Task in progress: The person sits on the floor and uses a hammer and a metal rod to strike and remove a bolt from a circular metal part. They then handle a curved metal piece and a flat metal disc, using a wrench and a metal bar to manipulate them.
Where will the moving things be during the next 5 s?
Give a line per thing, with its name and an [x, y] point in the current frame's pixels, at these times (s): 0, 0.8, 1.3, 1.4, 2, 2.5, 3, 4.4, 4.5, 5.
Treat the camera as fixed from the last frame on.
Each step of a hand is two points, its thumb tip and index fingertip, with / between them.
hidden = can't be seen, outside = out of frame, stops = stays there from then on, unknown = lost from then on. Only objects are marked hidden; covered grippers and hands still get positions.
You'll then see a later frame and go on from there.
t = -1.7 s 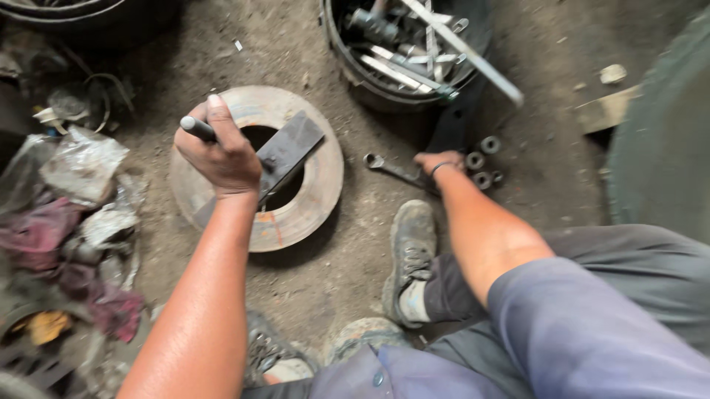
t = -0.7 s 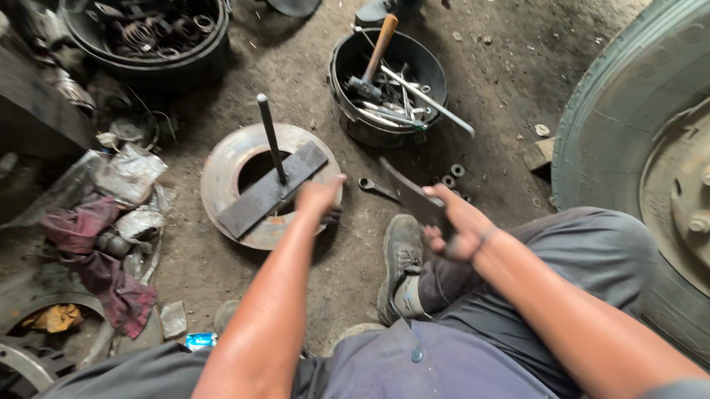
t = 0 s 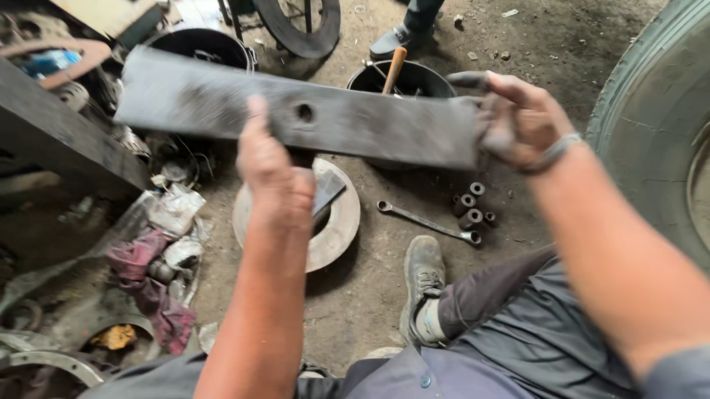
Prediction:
long flat steel bar with center hole: [302, 113] [267, 135] [289, 177] [295, 183] [309, 196] [308, 193] [310, 191] [292, 195] stops
steel spacer sleeve: [470, 218] [470, 218] [470, 218] [470, 218] [470, 218] [470, 218] hidden [265, 124] [261, 127] [289, 189]
steel spacer sleeve: [465, 204] [465, 204] [465, 204] [465, 204] [465, 204] [465, 204] [467, 193] [308, 153] [286, 147] [253, 141]
left hand: [255, 97]/[277, 89] [252, 154]/[270, 165] [281, 189]/[291, 195] [288, 197]/[299, 204] [300, 215]/[287, 213] [292, 224]/[267, 197] [294, 226]/[270, 203] [232, 102]/[240, 97] [228, 104]/[240, 99] [208, 129]/[233, 134]
right hand: [481, 85]/[452, 84] [360, 91]/[352, 91] [351, 130]/[341, 135] [355, 142]/[347, 147] [393, 211]/[401, 208] [425, 213]/[432, 208] [462, 196]/[476, 181] [267, 122]/[236, 97] [266, 128]/[233, 107] [232, 118]/[211, 82]

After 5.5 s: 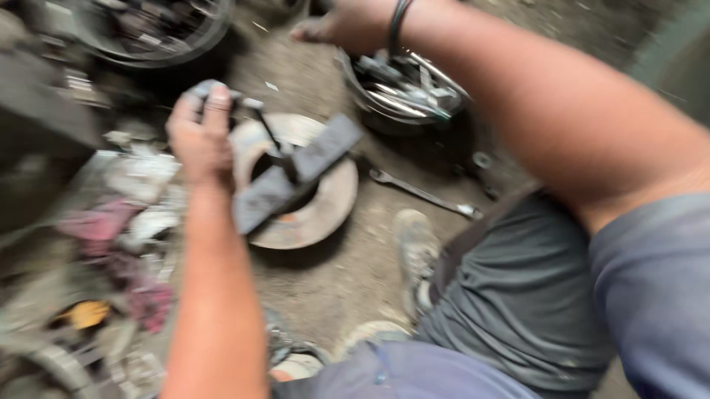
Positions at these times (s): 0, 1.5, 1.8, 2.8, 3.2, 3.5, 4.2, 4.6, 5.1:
steel spacer sleeve: hidden [239, 39] [265, 157] stops
steel spacer sleeve: [480, 162] [254, 18] [245, 83] [253, 142] stops
steel hex nut: [491, 194] [491, 194] [491, 194] [476, 189] [443, 175] [406, 160] [195, 72] [245, 103] [244, 94]
left hand: [220, 90]/[221, 87] [239, 109]/[221, 95] [229, 117]/[211, 102] [200, 115]/[205, 118] [181, 129]/[193, 136] [187, 111]/[172, 110] [254, 137]/[222, 107] [251, 125]/[235, 98] [246, 127]/[231, 96]
right hand: [298, 43]/[303, 15] [260, 53]/[226, 2] [245, 94]/[225, 59] [473, 201]/[480, 180] [451, 173]/[453, 161] [432, 180]/[431, 170] [218, 98]/[207, 63] [252, 121]/[242, 100] [249, 105]/[238, 96]

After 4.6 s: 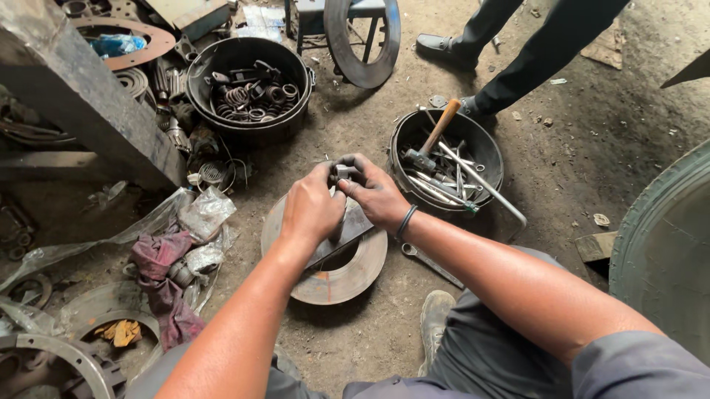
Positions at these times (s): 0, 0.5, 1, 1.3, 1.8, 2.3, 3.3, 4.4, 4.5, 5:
steel hex nut: [343, 172] [351, 161] [349, 154] [338, 155] [331, 153] [338, 156] [340, 174] [337, 177] [335, 179] [321, 181]
left hand: [339, 188]/[331, 166] [336, 188]/[330, 165] [324, 178]/[320, 172] [325, 172]/[329, 176] [324, 171]/[331, 171] [316, 168]/[321, 174] [335, 185]/[333, 187] [314, 179]/[285, 157] [325, 189]/[296, 154] [316, 194]/[298, 159]
right hand: [339, 184]/[336, 168] [340, 173]/[332, 165] [345, 178]/[342, 166] [337, 184]/[336, 167] [334, 185]/[331, 158] [332, 185]/[340, 166] [338, 201]/[339, 178] [344, 210]/[346, 184] [343, 209]/[340, 170] [336, 212]/[325, 168]

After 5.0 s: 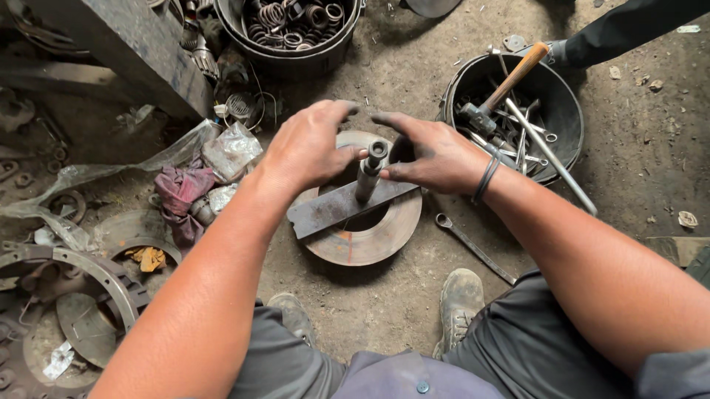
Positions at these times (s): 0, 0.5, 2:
left hand: [362, 152]/[346, 105] [398, 173]/[372, 106] [375, 170]/[360, 106]
right hand: [383, 179]/[377, 121] [391, 192]/[401, 163] [381, 185]/[376, 133]

